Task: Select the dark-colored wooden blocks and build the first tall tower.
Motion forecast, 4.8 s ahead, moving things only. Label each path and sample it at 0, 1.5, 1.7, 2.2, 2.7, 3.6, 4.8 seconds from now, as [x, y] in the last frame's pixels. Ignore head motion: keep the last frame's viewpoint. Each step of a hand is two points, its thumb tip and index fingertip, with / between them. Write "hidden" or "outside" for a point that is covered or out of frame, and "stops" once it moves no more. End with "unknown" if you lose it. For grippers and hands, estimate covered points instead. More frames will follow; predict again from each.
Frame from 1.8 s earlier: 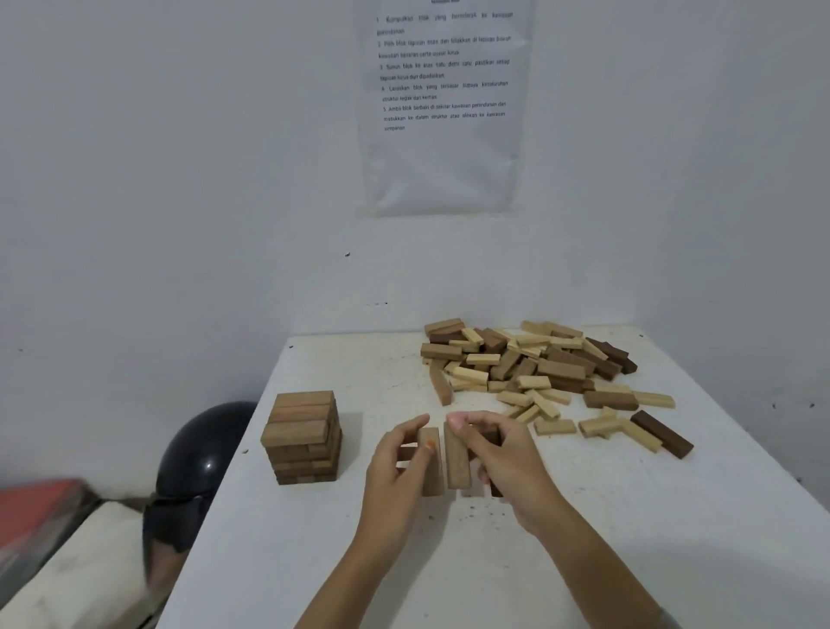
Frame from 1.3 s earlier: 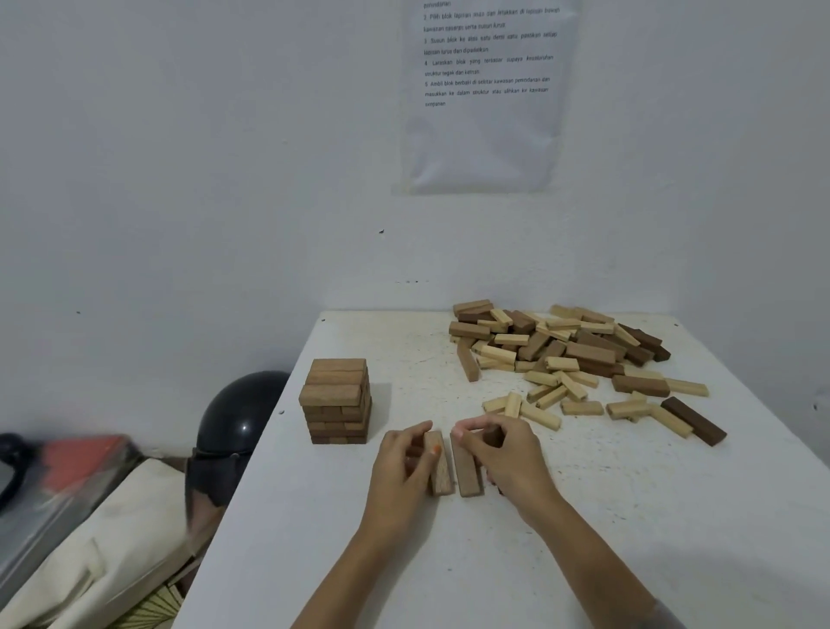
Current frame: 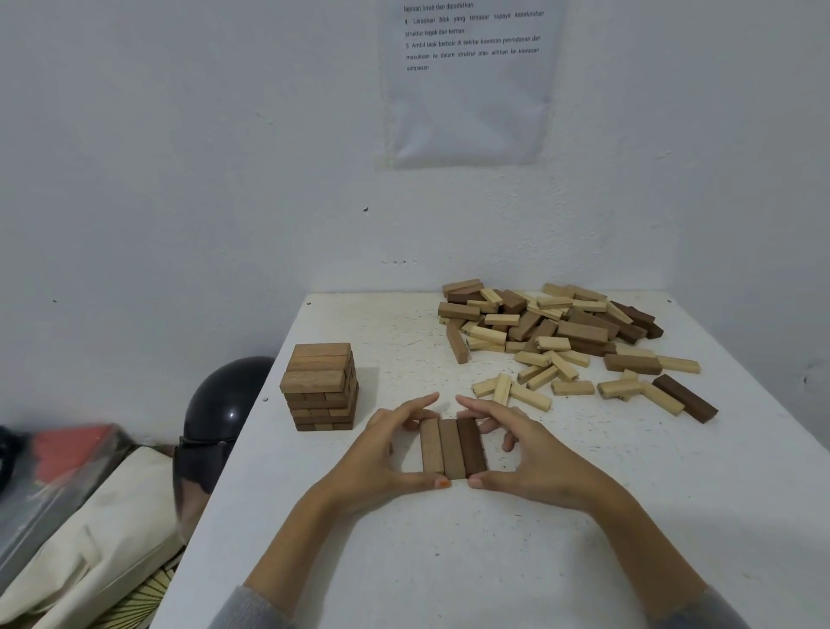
light brown wooden block: [432, 446] [432, 450] [432, 450] [432, 450] [436, 445] [311, 363] [294, 361]
light brown wooden block: [451, 447] [451, 449] [451, 450] [451, 450] [458, 444] [333, 363] [314, 362]
dark brown wooden block: [472, 445] [472, 448] [472, 447] [472, 448] [479, 443] [356, 361] [336, 361]
left hand: [450, 480]/[439, 392] [444, 482]/[438, 401] [444, 482]/[437, 400] [442, 482]/[439, 400] [457, 481]/[444, 390] [324, 395]/[322, 303] [300, 388]/[306, 310]
right hand: [465, 477]/[458, 393] [454, 483]/[453, 390] [454, 485]/[455, 389] [454, 487]/[455, 390] [464, 481]/[459, 387] [336, 398]/[342, 305] [307, 387]/[321, 311]

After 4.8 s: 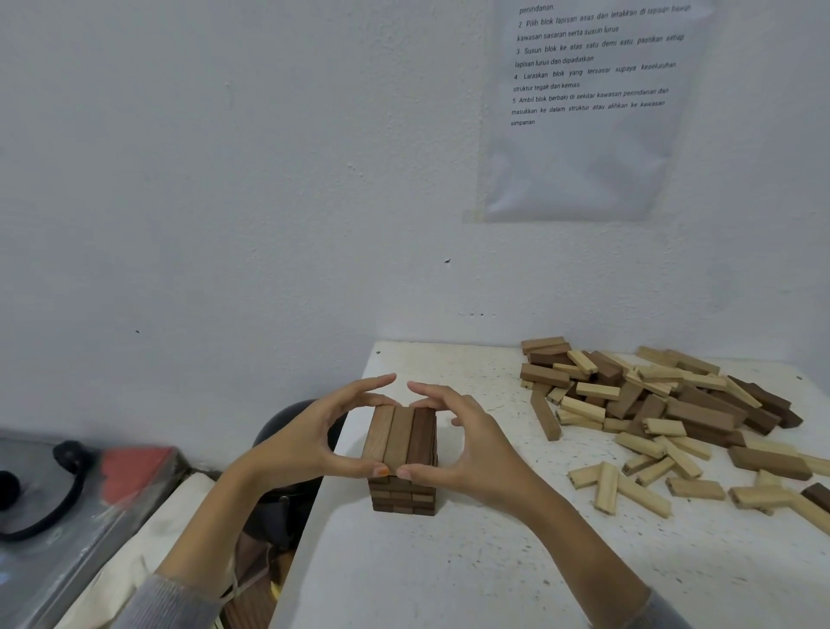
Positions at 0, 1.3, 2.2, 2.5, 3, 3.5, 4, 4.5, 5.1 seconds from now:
medium brown wooden block: [770, 463] [770, 463] [770, 463] [770, 463] [770, 463] [770, 463] [783, 463] [762, 473] [719, 429]
dark brown wooden block: [820, 497] [820, 497] [820, 497] [820, 497] [820, 497] [820, 497] [823, 518] [818, 521] [797, 468]
left hand: [384, 469]/[392, 378] [356, 407]/[387, 396] [374, 402]/[401, 402] [351, 408]/[379, 392] [545, 445]/[575, 457] [713, 491]/[736, 513] [792, 471]/[817, 469] [788, 477]/[799, 447] [743, 431]/[747, 411]
right hand: [395, 473]/[410, 382] [432, 417]/[408, 406] [423, 417]/[419, 403] [453, 409]/[456, 385] [590, 437]/[580, 426] [765, 492]/[760, 486] outside [815, 509]/[829, 484] [806, 459]/[808, 436]

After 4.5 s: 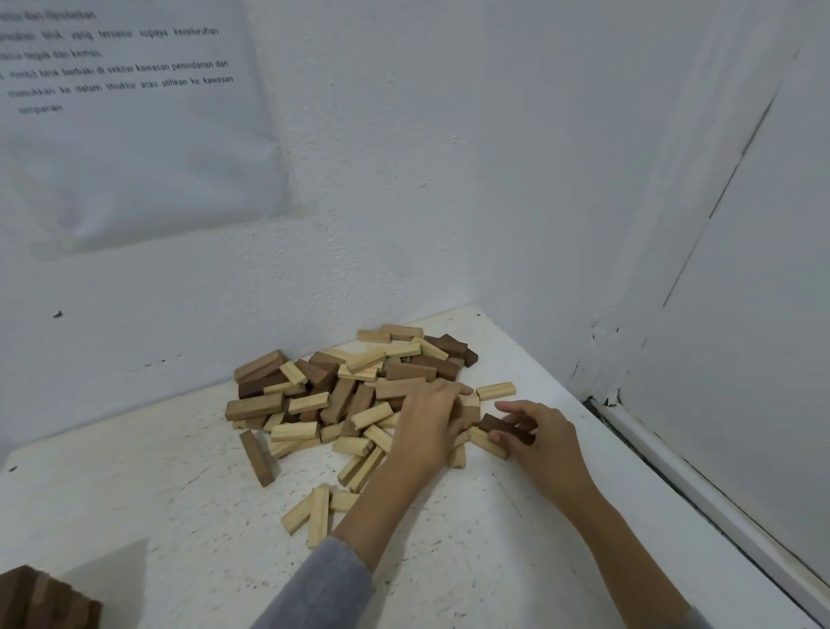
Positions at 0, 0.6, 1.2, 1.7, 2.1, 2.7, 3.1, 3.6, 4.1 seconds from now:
medium brown wooden block: [460, 415] [416, 395] [374, 391] [335, 396] [290, 482] outside outside outside outside
tan wooden block: [399, 388] [403, 389] [406, 390] [394, 372] [358, 475] [270, 622] outside outside outside
dark brown wooden block: [507, 429] [481, 396] [450, 374] [448, 379] [409, 444] [306, 560] [302, 586] [305, 610] [288, 620]
left hand: [468, 417]/[471, 386] [423, 397]/[423, 376] [377, 374]/[383, 355] [337, 379]/[338, 351] [286, 465]/[282, 429] [227, 625]/[226, 584] outside/[219, 600] outside/[198, 617] outside/[219, 611]
right hand: [489, 434]/[494, 407] [471, 398]/[464, 381] [425, 375]/[419, 361] [410, 377]/[410, 363] [365, 440]/[360, 433] [249, 577]/[255, 569] [259, 589]/[259, 568] [307, 578]/[284, 554] [285, 620]/[272, 566]

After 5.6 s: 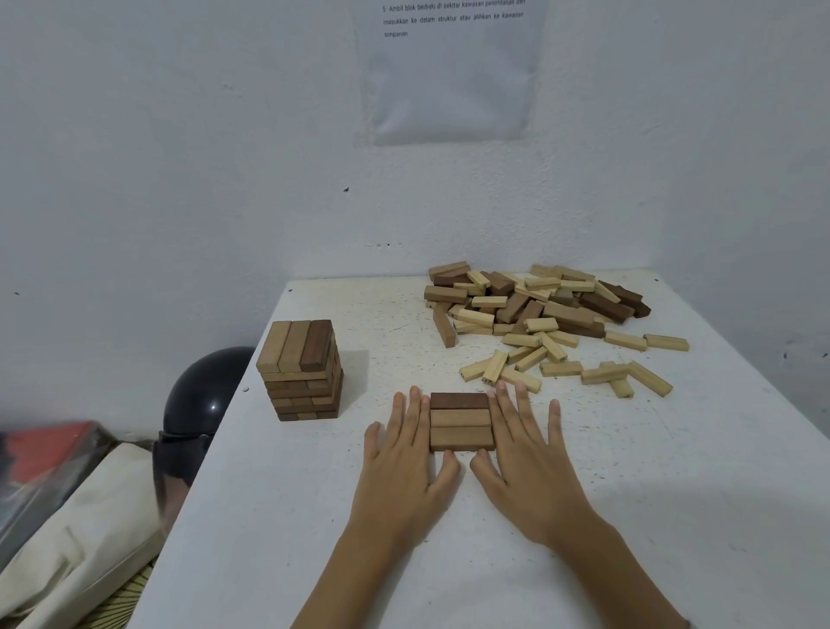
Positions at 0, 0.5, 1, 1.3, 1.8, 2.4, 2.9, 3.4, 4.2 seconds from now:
medium brown wooden block: [462, 438] [462, 439] [463, 438] [463, 438] [462, 440] [467, 430] [411, 358] [309, 328] [291, 349]
tan wooden block: [460, 418] [461, 418] [462, 418] [462, 418] [460, 419] [464, 408] [406, 336] [309, 309] [294, 331]
dark brown wooden block: [459, 401] [460, 401] [458, 400] [459, 401] [458, 402] [461, 387] [401, 315] [309, 292] [296, 316]
left hand: [449, 450]/[425, 382] [450, 450]/[420, 376] [444, 455]/[452, 419] [440, 448]/[447, 421] [444, 454]/[439, 412] [455, 448]/[440, 399] [391, 380]/[372, 324] [283, 344]/[255, 298] [269, 364]/[254, 324]
right hand: [477, 449]/[495, 403] [480, 438]/[497, 374] [474, 453]/[464, 416] [480, 450]/[466, 419] [479, 453]/[470, 398] [485, 446]/[482, 376] [430, 376]/[430, 307] [331, 349]/[348, 280] [301, 363]/[325, 300]

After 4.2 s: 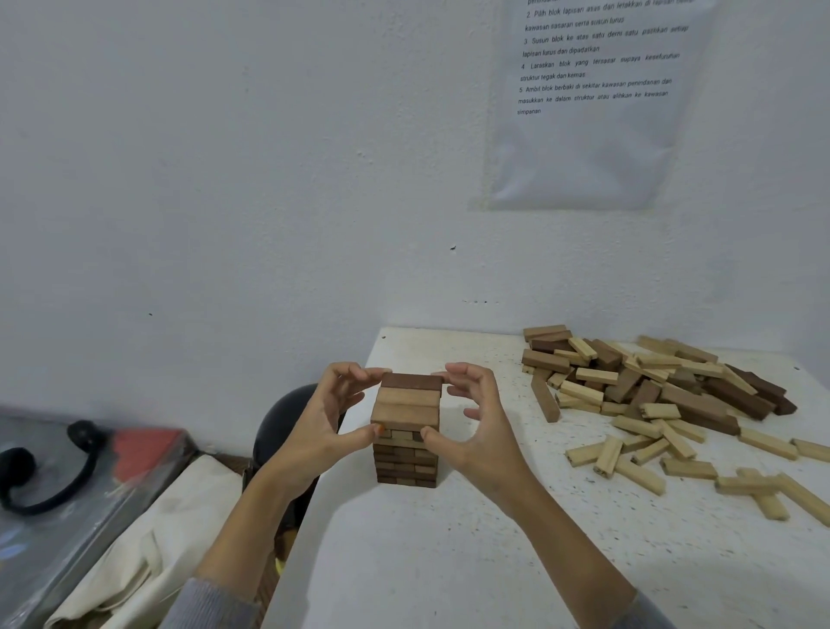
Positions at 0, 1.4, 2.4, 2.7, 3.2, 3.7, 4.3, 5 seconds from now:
brown wooden block: [645, 396] [645, 396] [645, 396] [645, 396] [645, 396] [645, 396] [645, 393] [636, 376]
medium brown wooden block: [694, 403] [694, 403] [694, 403] [694, 403] [694, 403] [696, 403] [698, 402] [717, 385]
left hand: [384, 429]/[369, 384] [363, 375]/[391, 365] [348, 376]/[376, 357] [369, 361]/[367, 322] [571, 396]/[600, 410] [655, 400]/[662, 409] [671, 389]/[658, 366] [647, 367]/[651, 340]
right hand: [417, 436]/[442, 369] [432, 389]/[425, 371] [445, 372]/[435, 364] [478, 371]/[479, 337] [613, 390]/[600, 396] [698, 406]/[702, 408] [681, 411]/[680, 382] [705, 394]/[697, 345]

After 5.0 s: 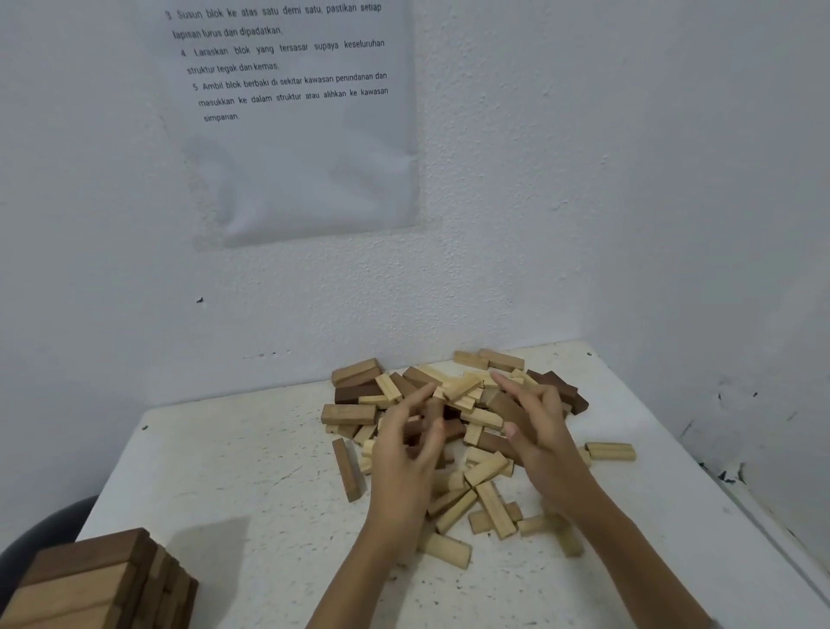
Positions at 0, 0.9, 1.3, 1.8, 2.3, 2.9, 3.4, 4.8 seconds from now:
brown wooden block: [432, 425] [361, 424] [348, 431] [351, 551] outside outside outside outside
reddish brown wooden block: [407, 388] [410, 389] [400, 409] [374, 570] outside outside outside outside
medium brown wooden block: [511, 412] [442, 400] [463, 424] [440, 528] outside outside outside outside
left hand: [437, 416]/[437, 382] [356, 396]/[359, 379] [348, 407]/[352, 385] [341, 527]/[353, 495] outside/[315, 620] outside outside/[327, 626] outside/[334, 621]
right hand: [503, 423]/[486, 373] [403, 394]/[419, 385] [422, 407]/[420, 379] [382, 504]/[379, 496] [342, 624]/outside outside/[377, 598] [385, 628]/[384, 617] outside/[354, 619]

